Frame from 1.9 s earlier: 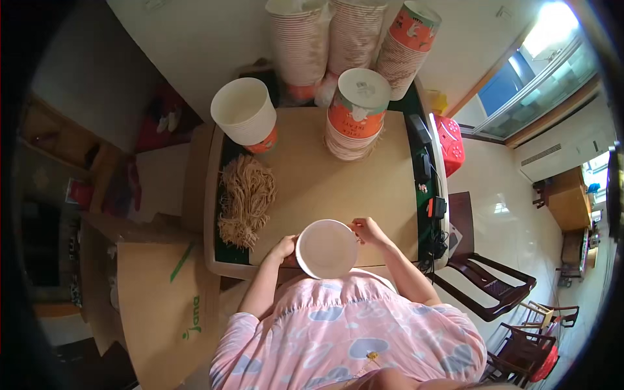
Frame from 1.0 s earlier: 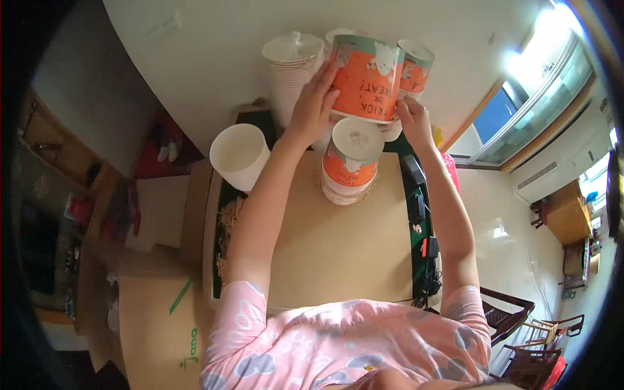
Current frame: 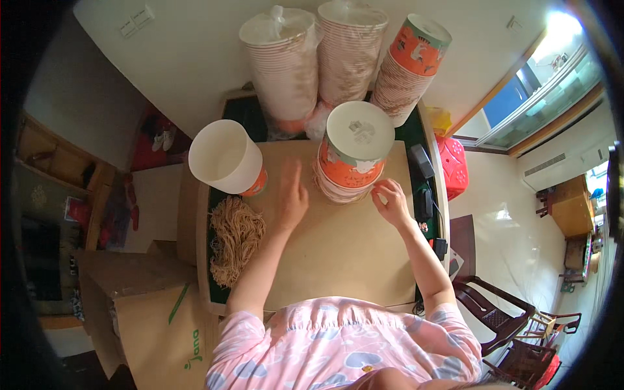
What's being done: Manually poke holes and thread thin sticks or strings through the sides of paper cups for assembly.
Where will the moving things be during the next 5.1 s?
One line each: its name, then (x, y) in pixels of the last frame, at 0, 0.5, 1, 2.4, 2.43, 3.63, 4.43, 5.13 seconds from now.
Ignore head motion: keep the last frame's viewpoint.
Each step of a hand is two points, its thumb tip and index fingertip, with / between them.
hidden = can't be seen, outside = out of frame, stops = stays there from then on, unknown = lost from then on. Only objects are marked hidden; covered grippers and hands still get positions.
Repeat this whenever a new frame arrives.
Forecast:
orange Halloween paper bucket: (224, 155) (224, 155) (228, 154) (324, 259) (327, 264) (320, 269) (320, 269) (308, 256)
left hand: (301, 186)/(297, 162) (187, 160)/(184, 163) (197, 158)/(195, 162) (235, 252)/(237, 251) (237, 251)/(238, 250) (311, 320)/(309, 318) (329, 327)/(324, 325) (333, 275)/(333, 263)
right hand: (375, 194)/(376, 192) (361, 228)/(357, 226) (330, 239)/(325, 237) (352, 266)/(353, 251) (353, 268)/(354, 254) (307, 310)/(304, 312) (355, 285)/(347, 290) (352, 275)/(350, 275)

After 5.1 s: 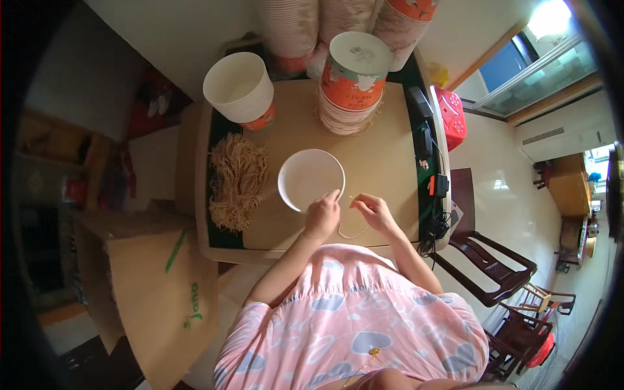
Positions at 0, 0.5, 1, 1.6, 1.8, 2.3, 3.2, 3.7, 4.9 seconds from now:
orange Halloween paper bucket: (311, 180) (302, 187) (310, 194) (316, 196) stops
left hand: (336, 203)/(337, 190) (312, 207)/(316, 191) (335, 203)/(338, 199) (338, 203)/(339, 205) (337, 201)/(338, 204) (334, 198)/(338, 198) (341, 198)/(345, 203) (348, 209)/(348, 209) (342, 203)/(336, 211)
right hand: (356, 202)/(353, 203) (330, 202)/(326, 204) (343, 204)/(338, 201) (345, 207)/(342, 203) (342, 205)/(343, 203) (345, 208)/(344, 204) (344, 210)/(344, 206) (350, 204)/(350, 202) (344, 207)/(345, 204)

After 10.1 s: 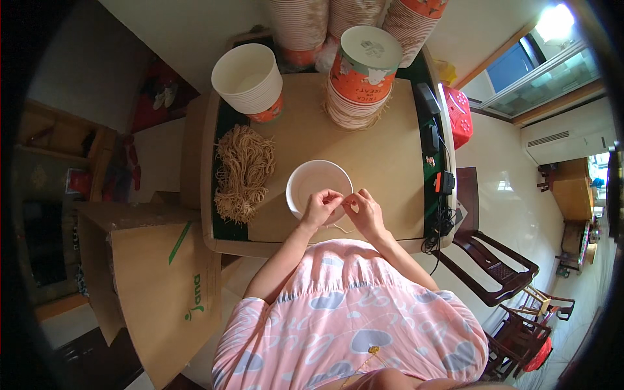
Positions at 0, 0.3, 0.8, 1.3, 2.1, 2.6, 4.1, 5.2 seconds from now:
orange Halloween paper bucket: (319, 192) (318, 194) (317, 194) (313, 193) (315, 193) (318, 193) (319, 191) (333, 176)
piece of tan twine: (340, 228) (340, 229) (339, 229) (329, 228) (329, 225) (332, 229) (347, 213) (321, 165)
left hand: (340, 198)/(342, 199) (342, 201)/(342, 199) (340, 202)/(341, 199) (337, 201)/(338, 195) (334, 196)/(333, 197) (335, 192)/(336, 193) (345, 219)/(345, 222) (303, 177)/(311, 170)
right hand: (345, 205)/(348, 202) (346, 205)/(348, 203) (347, 205)/(348, 203) (344, 204)/(345, 199) (342, 203)/(341, 200) (344, 203)/(346, 200) (349, 207)/(350, 204) (366, 153)/(358, 148)

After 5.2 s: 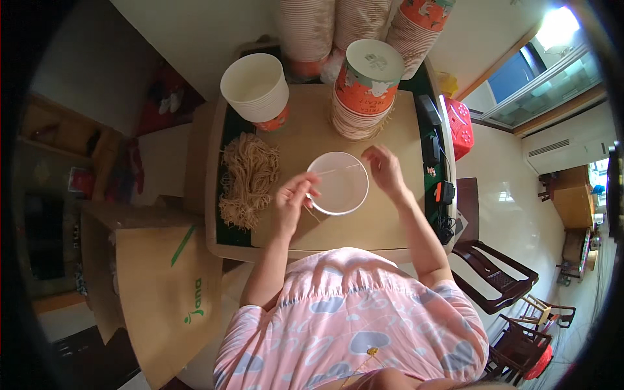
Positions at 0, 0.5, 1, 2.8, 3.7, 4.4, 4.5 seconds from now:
orange Halloween paper bucket: (337, 183) (328, 183) (327, 185) (327, 171) (329, 174) stops
piece of tan twine: (327, 173) (319, 189) (331, 202) (322, 169) (322, 174) stops
left hand: (309, 184)/(317, 177) (314, 189)/(320, 179) (332, 223)/(339, 220) (337, 189)/(338, 181) (336, 192)/(340, 183) (341, 197)/(343, 190) (341, 197)/(343, 190)
right hand: (369, 163)/(362, 157) (350, 213)/(342, 195) (369, 204)/(361, 200) (342, 204)/(341, 203) (351, 192)/(354, 188) stops

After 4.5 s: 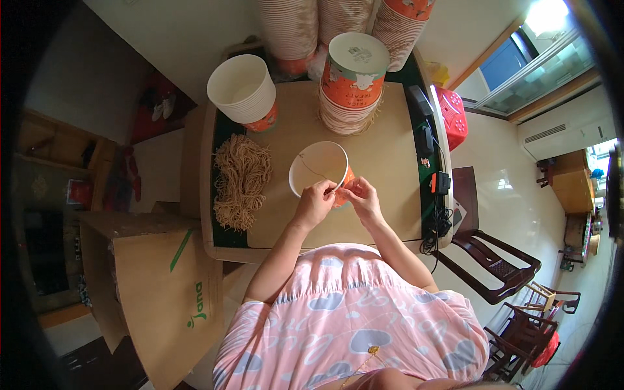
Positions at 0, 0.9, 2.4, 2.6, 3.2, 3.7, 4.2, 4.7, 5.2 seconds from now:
orange Halloween paper bucket: (321, 173) (324, 177) (320, 184) stops
piece of tan twine: (315, 172) (311, 177) (304, 179) (302, 182) (339, 209) (303, 192) (298, 190) (300, 205) (298, 197)
left hand: (332, 194)/(334, 187) (339, 195)/(343, 193) (337, 194)/(335, 193) (325, 193)/(323, 191) (335, 214)/(332, 207) (334, 210)/(330, 207) (329, 207)/(326, 205) (333, 231)/(330, 228) (330, 218)/(327, 217)
right hand: (342, 190)/(346, 188) (347, 195)/(352, 192) (353, 190)/(355, 191) (355, 190)/(357, 190) (345, 209)/(345, 213) (352, 204)/(351, 201) (340, 205)/(330, 210) (344, 198)/(330, 201) (364, 194)/(354, 198)

